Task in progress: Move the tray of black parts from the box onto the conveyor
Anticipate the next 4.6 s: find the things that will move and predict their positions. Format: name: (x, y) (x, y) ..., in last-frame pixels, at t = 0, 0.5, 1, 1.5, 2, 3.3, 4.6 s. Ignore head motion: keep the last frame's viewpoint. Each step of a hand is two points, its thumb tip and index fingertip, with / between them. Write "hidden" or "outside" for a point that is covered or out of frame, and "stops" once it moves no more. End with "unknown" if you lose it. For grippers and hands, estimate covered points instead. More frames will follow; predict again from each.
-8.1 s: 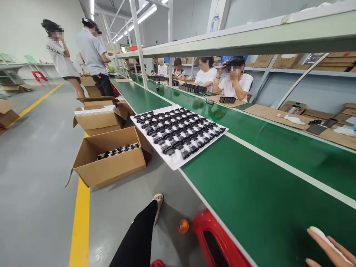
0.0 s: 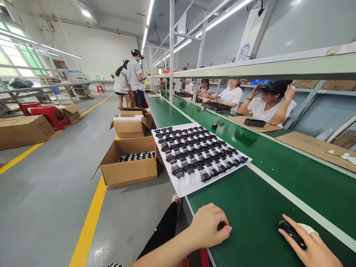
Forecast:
black plastic part: (296, 233) (293, 234) (296, 235) (295, 235) (293, 233) (297, 222) (290, 222)
black plastic part: (221, 225) (221, 226) (221, 226) (221, 226) (221, 224) (263, 147) (268, 164)
left hand: (228, 228)/(227, 227) (228, 228)/(226, 227) (228, 227)/(226, 227) (227, 227)/(226, 227) (226, 224)/(226, 226) (259, 149)/(255, 145) (292, 235)/(292, 223)

